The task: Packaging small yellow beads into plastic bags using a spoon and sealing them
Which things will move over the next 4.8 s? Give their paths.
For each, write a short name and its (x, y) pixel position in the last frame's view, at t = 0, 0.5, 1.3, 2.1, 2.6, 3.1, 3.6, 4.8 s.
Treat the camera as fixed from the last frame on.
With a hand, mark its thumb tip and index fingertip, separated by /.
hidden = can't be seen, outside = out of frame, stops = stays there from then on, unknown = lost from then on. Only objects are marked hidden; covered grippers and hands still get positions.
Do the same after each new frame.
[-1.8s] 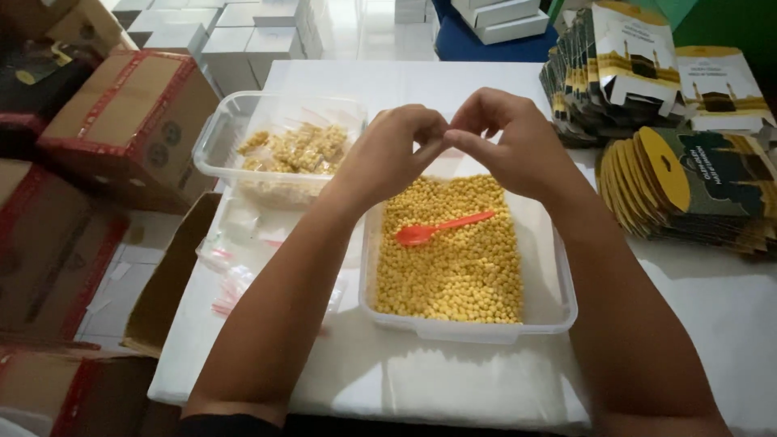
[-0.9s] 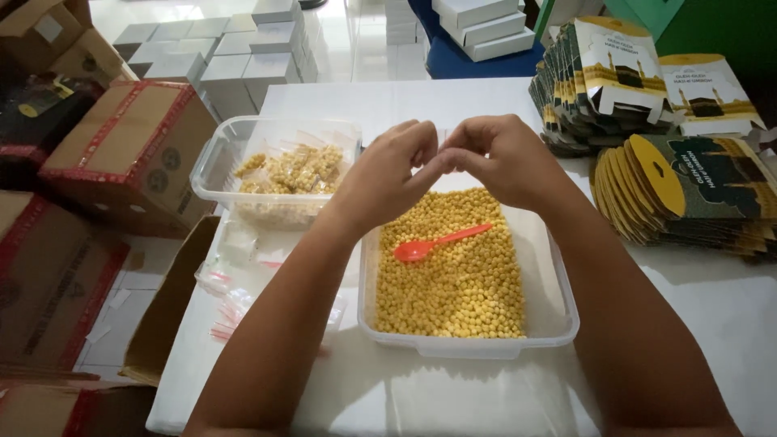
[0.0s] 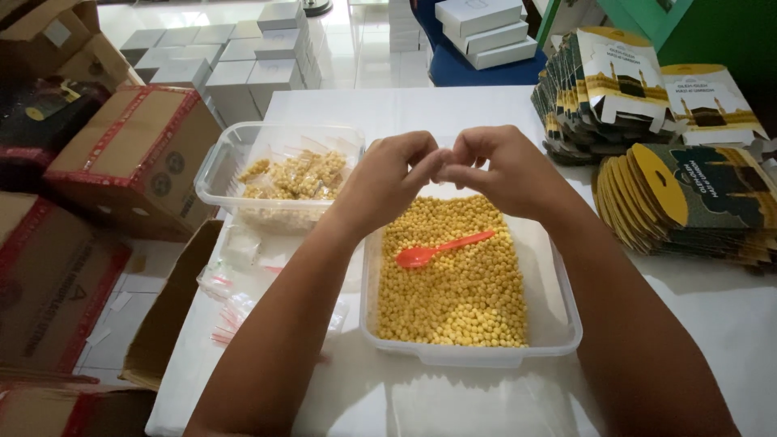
left hand: (447, 151)/(436, 177) (452, 148)/(445, 173) (443, 159)/(442, 178) (449, 182)/(462, 130) (458, 189)/(454, 155) (457, 192)/(456, 156) (459, 195)/(456, 162) (452, 174)/(441, 144)
right hand: (438, 174)/(452, 179) (438, 167)/(443, 173) (446, 160)/(460, 176) (455, 153)/(454, 160) (447, 164)/(447, 168) (453, 171)/(449, 172) (453, 166)/(451, 166) (459, 253)/(458, 255)

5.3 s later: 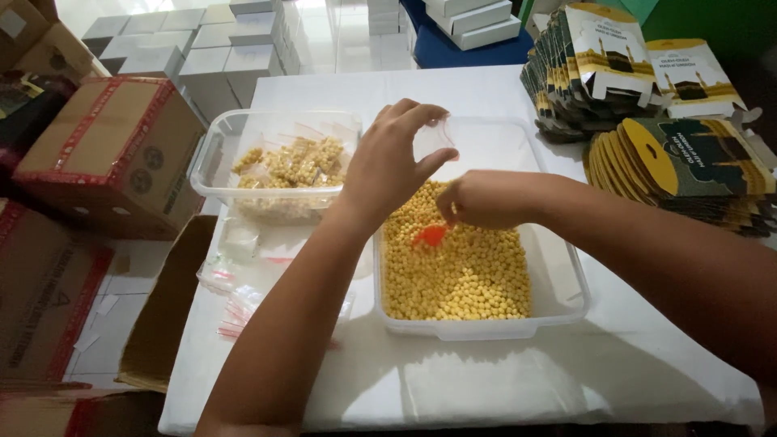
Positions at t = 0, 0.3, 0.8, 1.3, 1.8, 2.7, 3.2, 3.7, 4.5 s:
orange plastic spoon: (447, 226) (449, 246) (466, 211) (527, 129) (521, 128) (513, 152) (473, 243) (515, 172) (521, 136)
small clear zip bag: (435, 136) (435, 136) (436, 139) (445, 154) (446, 157) (434, 137) (440, 129) (440, 147) (444, 162)
left hand: (454, 153)/(446, 115) (452, 151)/(446, 114) (456, 149)/(448, 121) (470, 173)/(457, 149) (472, 178)/(461, 152) (454, 139)/(443, 125) (462, 132)/(450, 117) (467, 154)/(455, 141) (470, 180)/(461, 154)
right hand: (456, 214)/(455, 224) (451, 238)/(457, 243) (472, 201)/(472, 211) (536, 127)/(538, 126) (525, 127)/(534, 130) (530, 139)/(530, 169) (479, 237)/(484, 239) (520, 171)/(529, 179) (528, 137)/(537, 136)

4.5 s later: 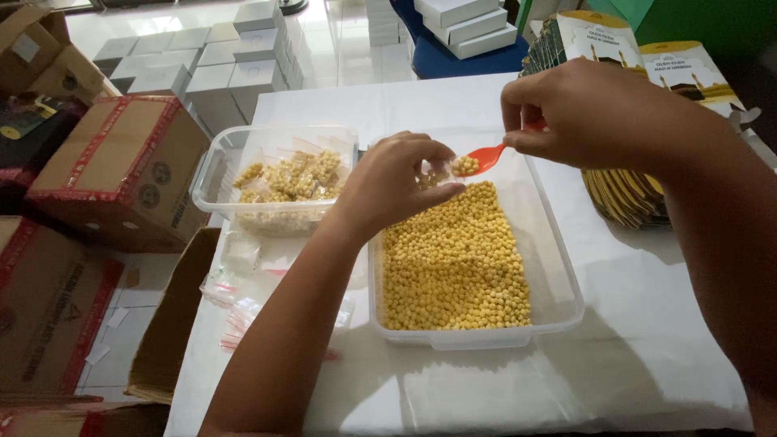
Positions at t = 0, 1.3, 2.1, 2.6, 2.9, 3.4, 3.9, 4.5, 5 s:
orange plastic spoon: (505, 146) (511, 118) (460, 255) (518, 167) (527, 127) (513, 126) (443, 252) stops
small clear zip bag: (435, 171) (435, 157) (421, 128) (432, 147) (438, 165) (435, 154) (429, 153) (438, 151) (448, 161)
left hand: (460, 188)/(452, 163) (457, 163)/(447, 156) (439, 130)/(433, 119) (456, 157)/(449, 145) (465, 180)/(453, 159) (461, 168)/(441, 152) (458, 167)/(429, 138) (427, 127)/(429, 128) (442, 138)/(441, 139)
right hand: (516, 145)/(525, 144) (524, 107)/(549, 124) (463, 247)/(466, 262) (526, 168)/(532, 173) (536, 124)/(546, 132) (525, 120)/(532, 135) (449, 172)/(452, 167) (450, 127)/(453, 132) (438, 139)/(449, 141)

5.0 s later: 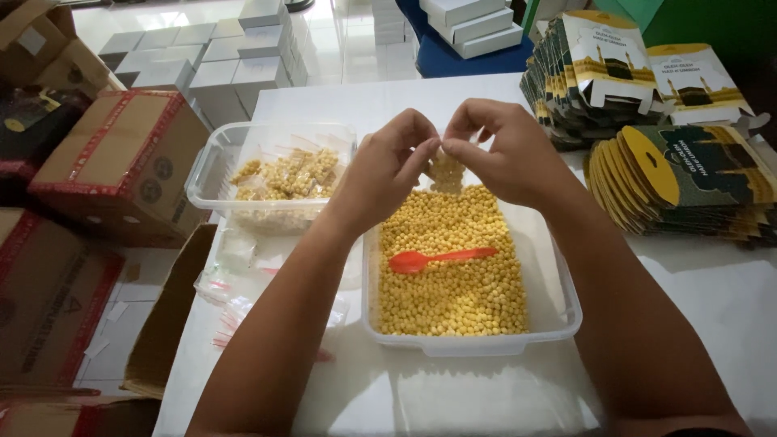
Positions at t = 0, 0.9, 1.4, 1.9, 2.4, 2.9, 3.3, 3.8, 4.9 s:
small clear zip bag: (446, 165) (390, 111) hidden hidden hidden hidden hidden hidden hidden
small clear zip bag: hidden hidden hidden (289, 338) (271, 299) (431, 155) (443, 147) (452, 145) (451, 143)
left hand: (439, 142)/(439, 143) (397, 117)/(374, 75) (297, 168)/(288, 139) (319, 359)/(303, 356) (280, 301)/(286, 295) (423, 151)/(431, 163) (441, 154)/(443, 130) (465, 144)/(436, 159) (448, 137)/(437, 165)
right hand: (436, 143)/(447, 145) (452, 126)/(469, 148) (442, 142)/(467, 160) (439, 150)/(469, 167) (439, 153)/(466, 167) (450, 167)/(456, 146) (454, 157)/(450, 164) (447, 148)/(465, 159) (453, 143)/(455, 157)

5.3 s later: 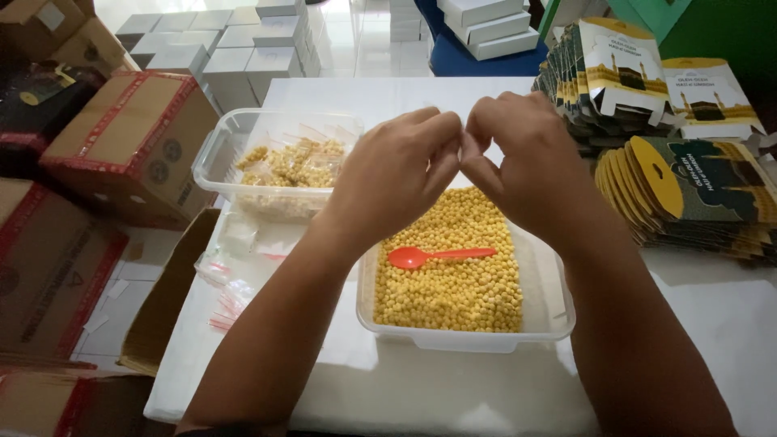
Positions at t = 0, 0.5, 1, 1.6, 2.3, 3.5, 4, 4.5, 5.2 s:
orange plastic spoon: (439, 255) (439, 255) (439, 255) (439, 255) (439, 255) (439, 255) (440, 271) (436, 265) (430, 257)
small clear zip bag: (463, 143) (463, 138) (466, 138) (469, 152) (459, 154) (438, 144) (439, 153) (431, 152) (432, 151)
left hand: (461, 142)/(450, 160) (458, 144)/(442, 154) (469, 166)/(475, 108) (486, 163)/(485, 120) (487, 179)/(480, 138) (462, 167)/(452, 130) (458, 172)/(450, 141) (456, 160)/(442, 131) (455, 162)/(445, 133)
right hand: (463, 141)/(478, 157) (465, 141)/(472, 144) (460, 138)/(476, 146) (467, 135)/(483, 140) (456, 145)/(488, 145) (476, 160)/(473, 188) (451, 264)/(452, 262) (416, 211)/(419, 207) (455, 264)/(454, 266)

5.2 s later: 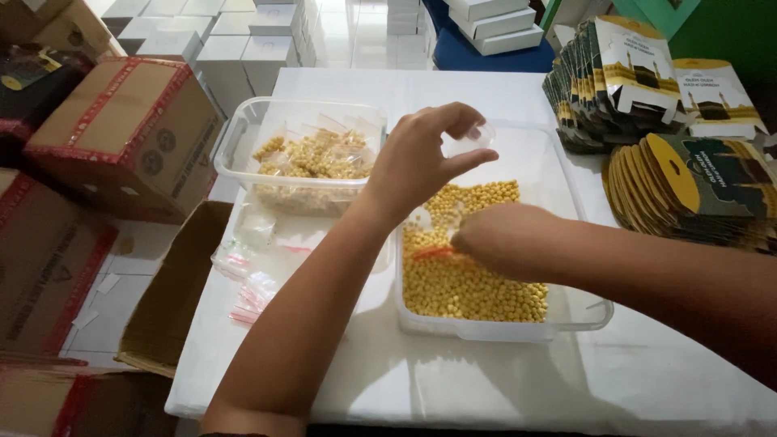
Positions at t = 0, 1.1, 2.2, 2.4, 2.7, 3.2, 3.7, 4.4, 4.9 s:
orange plastic spoon: (454, 248) (486, 234) (555, 142) (549, 144) (558, 121) (480, 261) (503, 226) (560, 142) (559, 137)
small clear zip bag: (469, 141) (472, 140) (475, 163) (476, 164) (477, 156) (477, 146) (477, 148) (477, 162) (478, 164)
left hand: (493, 152)/(482, 123) (495, 158)/(486, 122) (497, 185)/(493, 155) (498, 186)/(494, 154) (495, 166)/(491, 153) (497, 149)/(486, 123) (496, 155)/(490, 128) (500, 183)/(493, 155) (499, 185)/(494, 156)
right hand: (479, 254)/(477, 257) (488, 230)/(493, 229) (559, 140)/(570, 147) (553, 142)/(567, 146) (570, 117)/(594, 125) (488, 261)/(493, 271) (508, 224)/(499, 224) (572, 140)/(570, 148) (574, 139)/(573, 139)

